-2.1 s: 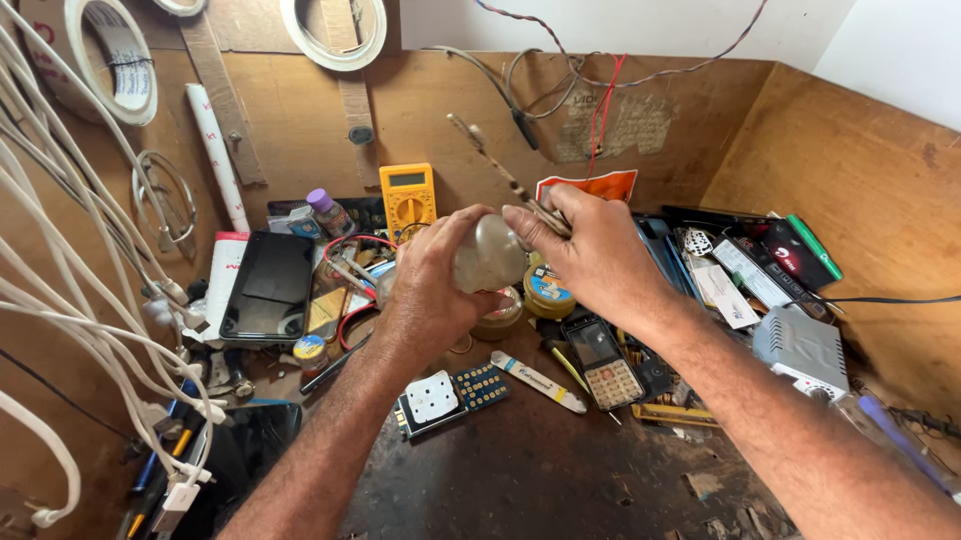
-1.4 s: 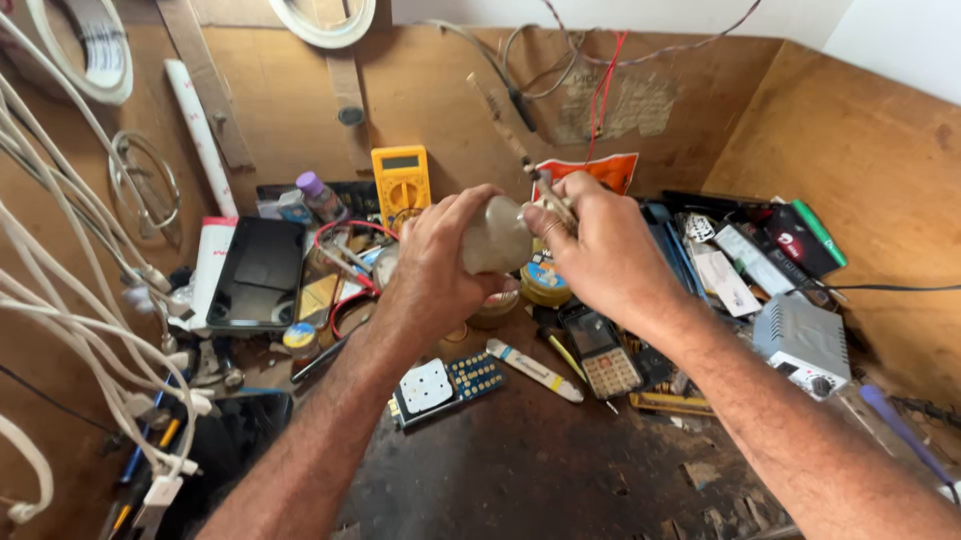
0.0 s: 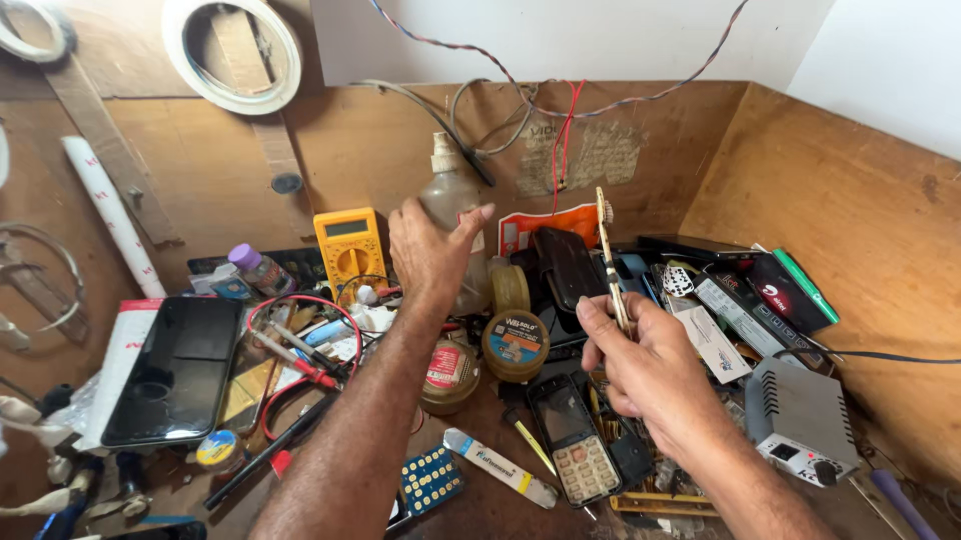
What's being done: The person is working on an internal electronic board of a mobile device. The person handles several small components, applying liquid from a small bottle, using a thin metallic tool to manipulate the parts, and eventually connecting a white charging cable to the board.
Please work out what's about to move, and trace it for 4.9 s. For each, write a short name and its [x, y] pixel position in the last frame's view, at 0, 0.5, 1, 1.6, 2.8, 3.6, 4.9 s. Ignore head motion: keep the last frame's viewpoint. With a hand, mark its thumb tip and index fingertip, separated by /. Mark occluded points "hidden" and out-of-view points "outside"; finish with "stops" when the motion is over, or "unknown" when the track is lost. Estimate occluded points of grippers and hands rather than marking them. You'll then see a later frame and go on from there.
clear plastic spray bottle: [455, 225] [468, 218] [432, 248] stops
worn cleaning toothbrush: [611, 270] [588, 286] [507, 441] [460, 504] [419, 478] [447, 496] [465, 464]
left hand: [490, 212]/[422, 208] [501, 222]/[417, 189] [366, 494]/[319, 411] outside/[296, 437] outside/[278, 430] [374, 538]/[281, 422] outside/[299, 418]
right hand: [591, 305]/[584, 322] [596, 315]/[578, 340] [540, 488]/[526, 477] outside/[463, 489] outside/[434, 487] outside/[461, 492] [490, 525]/[473, 471]

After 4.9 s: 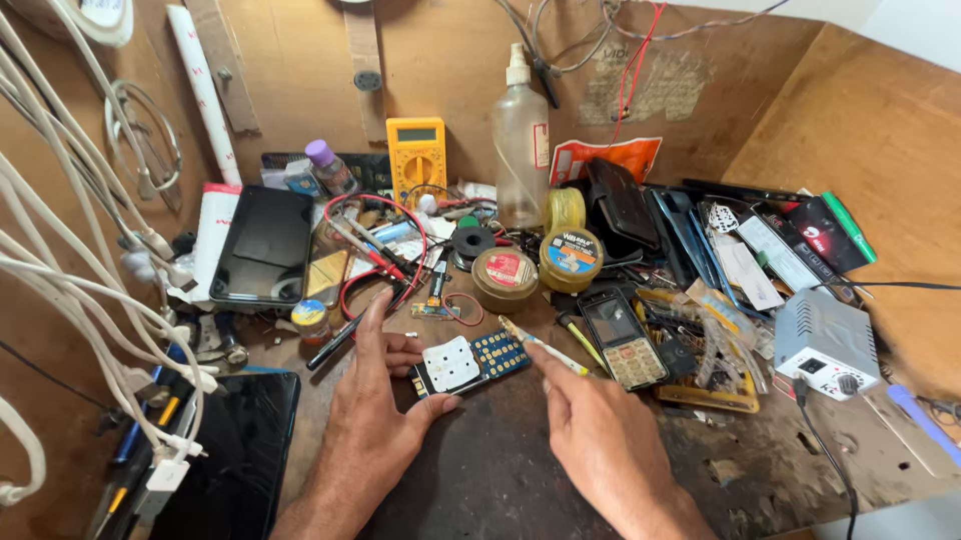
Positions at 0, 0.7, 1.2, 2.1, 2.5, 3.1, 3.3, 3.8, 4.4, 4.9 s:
worn cleaning toothbrush: [529, 343] [504, 350] [504, 351] [508, 373] [511, 376] [542, 349] [540, 345] [532, 345] [503, 364] [594, 370]
blue phone circuit board: [470, 361] [470, 358] [470, 360] [470, 356] [471, 357] [470, 358] [470, 357] [471, 359] [473, 359] [492, 366]
left hand: [455, 403]/[385, 288] [455, 399]/[383, 285] [458, 399]/[388, 285] [456, 397]/[388, 284] [454, 398]/[389, 287] [453, 397]/[390, 286] [454, 398]/[388, 284] [456, 401]/[392, 289] [456, 396]/[391, 290] [509, 394]/[479, 305]
right hand: [551, 393]/[534, 351] [531, 391]/[508, 343] [533, 389]/[508, 341] [545, 426]/[519, 369] [541, 418]/[519, 360] [562, 397]/[551, 347] [565, 395]/[555, 343] [552, 393]/[533, 350] [540, 413]/[514, 356] [606, 408]/[608, 356]

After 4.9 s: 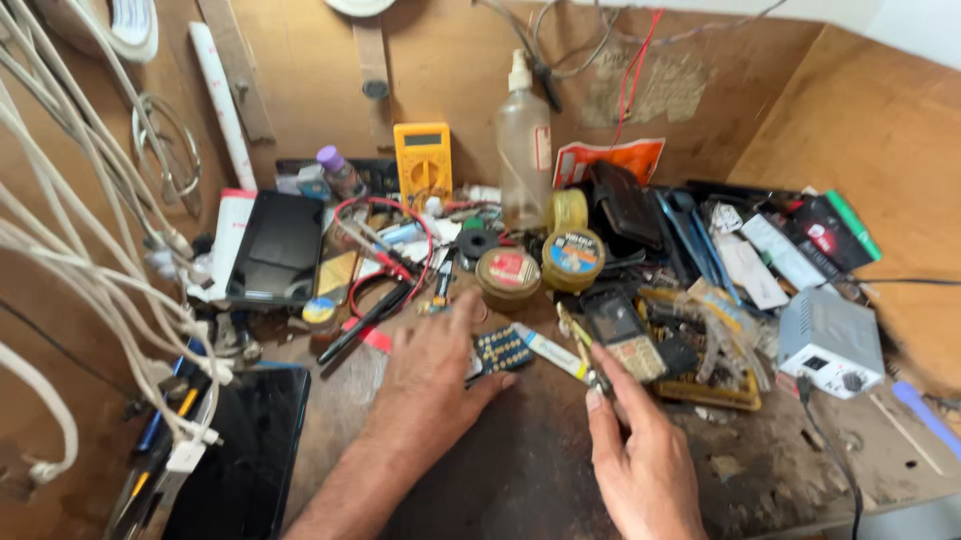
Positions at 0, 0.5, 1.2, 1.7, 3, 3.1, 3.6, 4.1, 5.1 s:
worn cleaning toothbrush: [586, 360] [594, 357] [572, 339] [510, 316] [477, 317] [476, 319] [495, 321] [471, 326] [485, 318]
blue phone circuit board: [486, 357] [471, 309] [469, 339] [471, 346] [467, 327] [467, 327] [473, 339] [465, 335] [468, 332]
left hand: [503, 384]/[473, 298] [456, 281]/[477, 276] [441, 306]/[476, 295] [445, 316]/[478, 298] [459, 322]/[470, 298] [455, 327]/[471, 303] [457, 324]/[467, 299] stops
right hand: [597, 396]/[599, 346] [598, 403]/[608, 365] [570, 373]/[563, 365] [509, 340]/[510, 281] [479, 357]/[481, 289] [473, 357]/[476, 287] [495, 359]/[508, 294] [465, 358]/[472, 286] [480, 349]/[489, 286]

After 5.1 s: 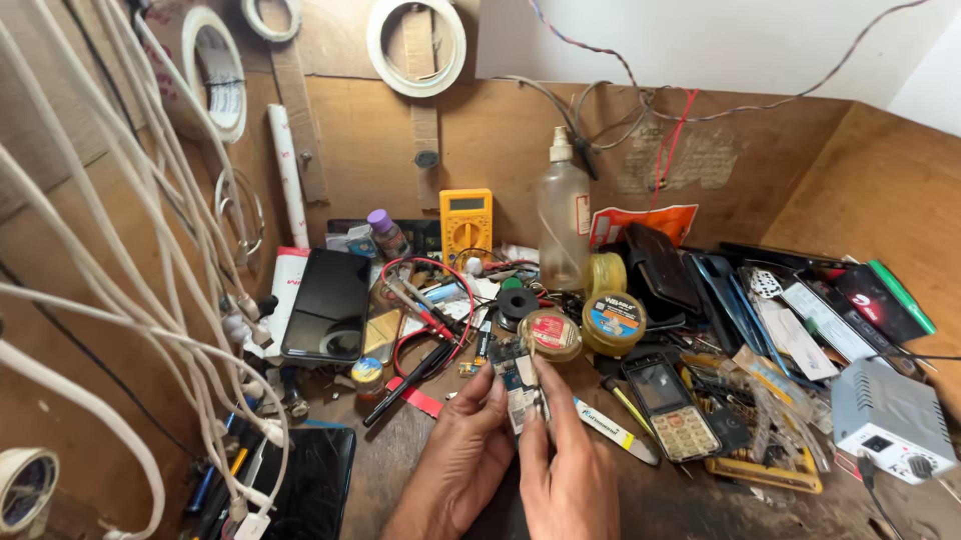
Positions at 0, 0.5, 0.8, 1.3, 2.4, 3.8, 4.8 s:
worn cleaning toothbrush: [538, 381] [526, 381] [527, 381] [537, 373] [536, 384] [553, 375] [524, 362]
right hand: [533, 412]/[541, 349] [521, 414]/[530, 357] [523, 402]/[532, 344] [533, 400]/[541, 350] [539, 412]/[540, 349] [552, 394]/[552, 337] [530, 394]/[522, 335]

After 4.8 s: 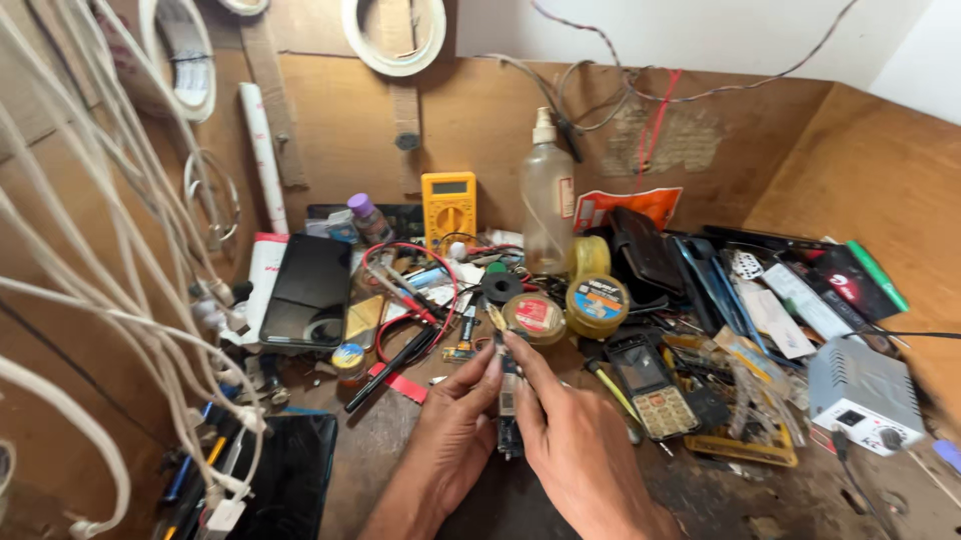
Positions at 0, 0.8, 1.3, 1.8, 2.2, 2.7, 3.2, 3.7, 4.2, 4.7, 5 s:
worn cleaning toothbrush: [510, 351] [569, 364] [533, 384] [505, 393] [519, 385] [516, 388] [538, 387] [544, 380] [583, 372] [550, 371] [527, 379]
left hand: [496, 368]/[507, 342] [478, 357]/[499, 339] [479, 353]/[492, 342] [479, 362]/[505, 347] [476, 358]/[499, 344] [476, 360]/[504, 348] [485, 368]/[509, 356] [483, 365]/[512, 359] [480, 362]/[511, 352] [491, 368]/[518, 350] [490, 374]/[502, 356]
right hand: [516, 383]/[509, 324] [574, 402]/[575, 342] [537, 420]/[539, 359] [518, 430]/[508, 365] [533, 424]/[522, 354] [529, 425]/[515, 368] [557, 428]/[535, 372] [568, 430]/[545, 368] [592, 424]/[591, 362] [559, 414]/[559, 352] [531, 415]/[531, 346]

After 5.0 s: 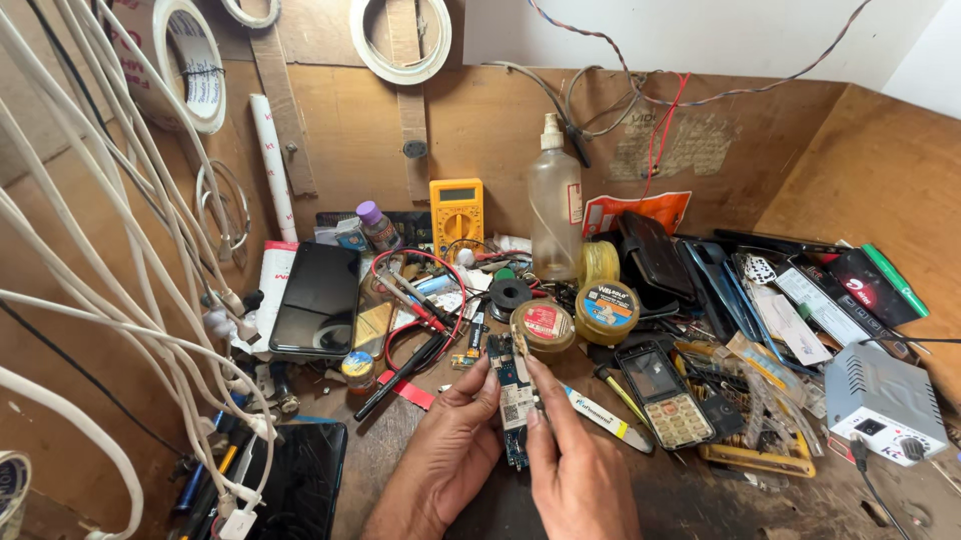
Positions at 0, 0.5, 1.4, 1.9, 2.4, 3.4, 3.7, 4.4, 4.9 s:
worn cleaning toothbrush: [530, 381] [560, 364] [532, 378] [528, 380] [536, 377] [534, 372] [530, 377] [541, 364] [541, 355]
left hand: [493, 376]/[505, 357] [493, 364]/[521, 351] [508, 379]/[527, 377] [509, 384]/[529, 376] [509, 386]/[527, 369] [507, 384]/[523, 366] [507, 385]/[523, 366] [499, 378]/[515, 358] [494, 364]/[510, 358]
right hand: [534, 417]/[534, 348] [558, 391]/[568, 342] [535, 410]/[530, 348] [536, 411]/[528, 357] [540, 405]/[538, 342] [533, 409]/[534, 347] [537, 405]/[529, 345] [541, 395]/[540, 338] [530, 377]/[534, 326]

